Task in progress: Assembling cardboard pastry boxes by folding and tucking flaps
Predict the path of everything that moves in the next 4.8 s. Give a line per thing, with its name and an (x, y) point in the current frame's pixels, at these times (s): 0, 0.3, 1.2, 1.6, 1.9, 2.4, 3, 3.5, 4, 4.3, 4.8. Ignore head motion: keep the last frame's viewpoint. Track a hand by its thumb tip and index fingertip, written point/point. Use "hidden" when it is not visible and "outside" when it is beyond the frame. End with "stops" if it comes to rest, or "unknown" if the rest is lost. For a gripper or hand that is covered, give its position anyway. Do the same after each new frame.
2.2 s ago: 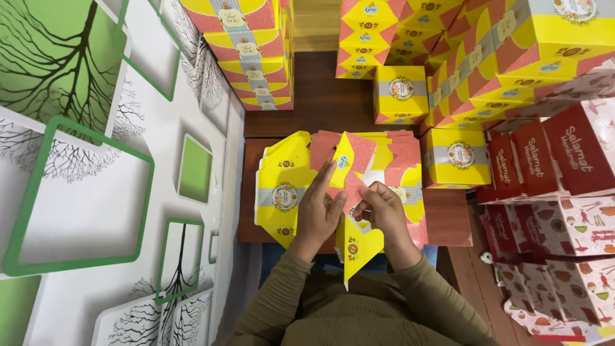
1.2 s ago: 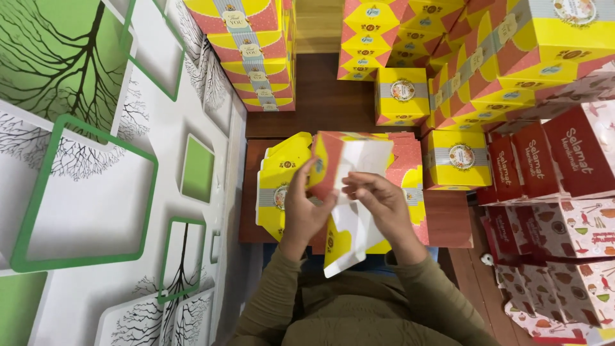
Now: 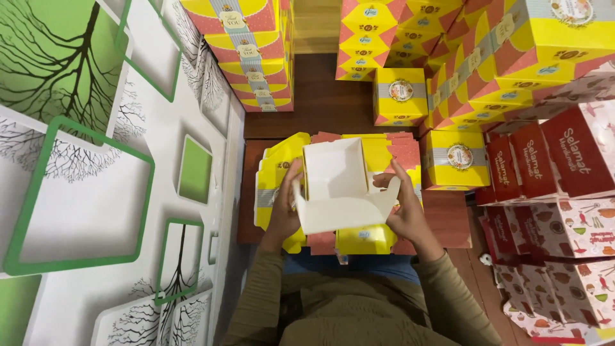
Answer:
yellow and pink pastry box: (339, 185) (340, 174) (334, 173) (335, 173) (335, 172) (335, 176) (331, 180) (335, 178) (352, 171) stops
left hand: (314, 201)/(295, 161) (316, 203)/(298, 164) (300, 180)/(298, 161) (298, 181)/(301, 162) (302, 181)/(302, 163) (297, 181)/(306, 167) (280, 199)/(288, 166) (284, 191)/(292, 163) (312, 194)/(302, 154) (318, 182)/(313, 146) (328, 179)/(316, 148)
right hand: (369, 209)/(394, 160) (370, 190)/(396, 150) (362, 185)/(367, 153) (364, 184)/(366, 158) (368, 175)/(366, 161) (369, 182)/(364, 167) (366, 208)/(383, 159) (366, 207)/(390, 158) (397, 193)/(397, 149) (397, 187)/(398, 148) (396, 186)/(398, 149)

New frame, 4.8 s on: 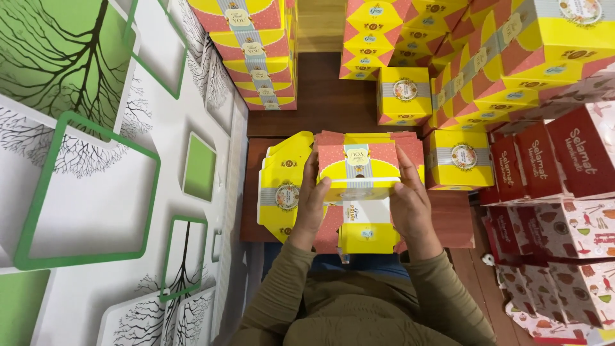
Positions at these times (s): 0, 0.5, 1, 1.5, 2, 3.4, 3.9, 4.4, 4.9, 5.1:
yellow and pink pastry box: (358, 171) (361, 172) (363, 175) (364, 183) (358, 188) (379, 172) (376, 171) (354, 180) (353, 184) (367, 191)
left hand: (331, 179)/(319, 147) (334, 182)/(322, 152) (337, 184)/(327, 153) (338, 195)/(326, 156) (329, 185)/(324, 156) (342, 184)/(337, 154) (352, 193)/(330, 153) (302, 168)/(328, 171) (324, 189)/(321, 155) (330, 196)/(334, 162)
right hand: (399, 186)/(402, 148) (401, 187)/(402, 146) (405, 179)/(405, 147) (411, 183)/(398, 152) (395, 195)/(392, 160) (426, 181)/(411, 168) (415, 183)/(410, 164) (362, 207)/(398, 154) (387, 197)/(397, 153) (397, 194)/(398, 159)

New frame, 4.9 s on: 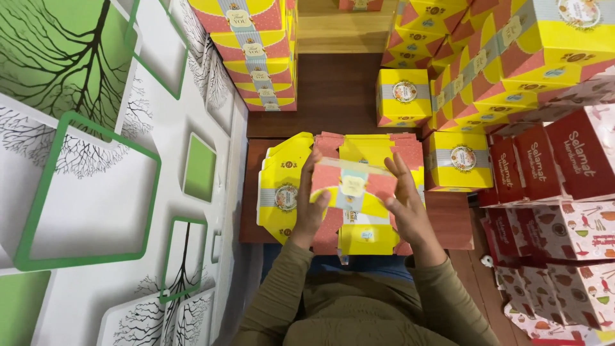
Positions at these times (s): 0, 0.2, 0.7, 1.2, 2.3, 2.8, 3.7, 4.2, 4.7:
yellow and pink pastry box: (353, 185) (367, 192) (371, 180) (347, 182) (351, 181) (362, 169) (411, 101) (413, 85) (409, 81)
left hand: (324, 189)/(320, 155) (330, 197)/(333, 162) (357, 220)/(331, 154) (322, 173)/(310, 142) (314, 157)/(312, 150) (340, 178)/(333, 157) (327, 160)/(319, 144) stops
right hand: (386, 198)/(397, 154) (396, 195)/(398, 160) (421, 178)/(388, 173) (399, 193)/(391, 169) (376, 195)/(380, 173) (391, 189)/(404, 169) (417, 122)/(405, 132) (408, 88)/(405, 105) (403, 86)/(400, 104)

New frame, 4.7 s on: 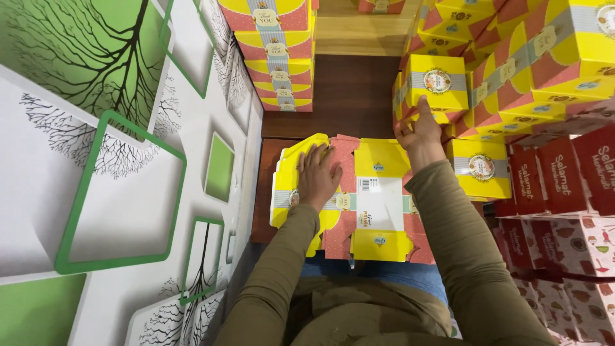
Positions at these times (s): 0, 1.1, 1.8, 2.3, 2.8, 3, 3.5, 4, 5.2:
flat die-cut cardboard box blank: (356, 201) (356, 201) (356, 201) (358, 204) (359, 207) (363, 205) (380, 181) (355, 195) (352, 192)
left hand: (341, 166)/(333, 150) (313, 172)/(314, 159) (288, 203)/(271, 189) (279, 197)/(267, 187) (277, 197)/(275, 192) (274, 196)/(274, 192) (260, 188)/(255, 182) (268, 204)/(280, 191) (294, 204)/(292, 189)
right hand: (425, 93)/(420, 111) (396, 206)/(401, 185) (406, 216)/(422, 194) (426, 214)/(442, 191) (437, 207)/(447, 202) (442, 206)/(452, 204) (468, 196)/(481, 187) (432, 207)/(427, 207) (417, 221)/(433, 196)

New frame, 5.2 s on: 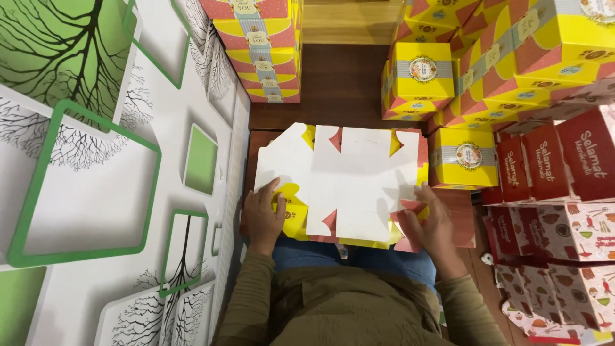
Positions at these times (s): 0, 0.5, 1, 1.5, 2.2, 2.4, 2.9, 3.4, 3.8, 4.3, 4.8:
left hand: (282, 195)/(279, 180) (282, 204)/(284, 195) (313, 216)/(306, 199) (335, 242)/(332, 195) (320, 201)/(301, 171) (323, 190)/(301, 164) (327, 181)/(311, 157) (324, 179)/(308, 156) (324, 180)/(309, 157) stops
right hand: (405, 210)/(421, 185) (402, 207)/(404, 198) (390, 213)/(384, 206) (358, 242)/(358, 198) (362, 243)/(358, 199) (357, 243)/(357, 198) (334, 245)/(330, 201) (350, 237)/(330, 202) (365, 206)/(360, 178) (363, 197)/(356, 173) (322, 220)/(321, 192)

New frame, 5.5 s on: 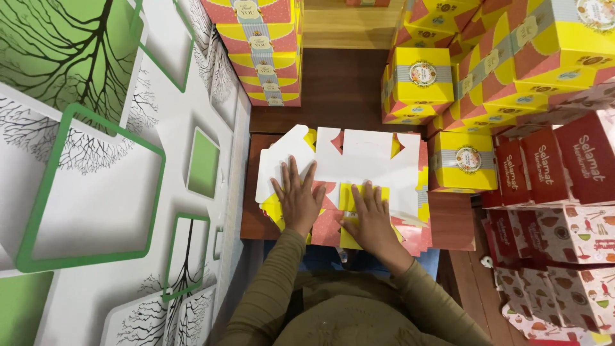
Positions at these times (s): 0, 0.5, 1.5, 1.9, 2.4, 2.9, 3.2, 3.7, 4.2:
left hand: (324, 182)/(315, 161) (331, 187)/(316, 161) (332, 187)/(316, 161) (332, 186)/(317, 161) (334, 202)/(347, 200) (338, 208)/(347, 202) (339, 207)/(347, 202) (338, 208)/(346, 201) (381, 204)/(379, 198)
right hand: (343, 221)/(353, 186) (328, 230)/(339, 192) (381, 237)/(373, 216) (385, 225)/(369, 212) (366, 220)/(366, 209) (405, 236)/(395, 199) (407, 228)/(398, 195) (401, 215)/(404, 182) (397, 208)/(420, 176)

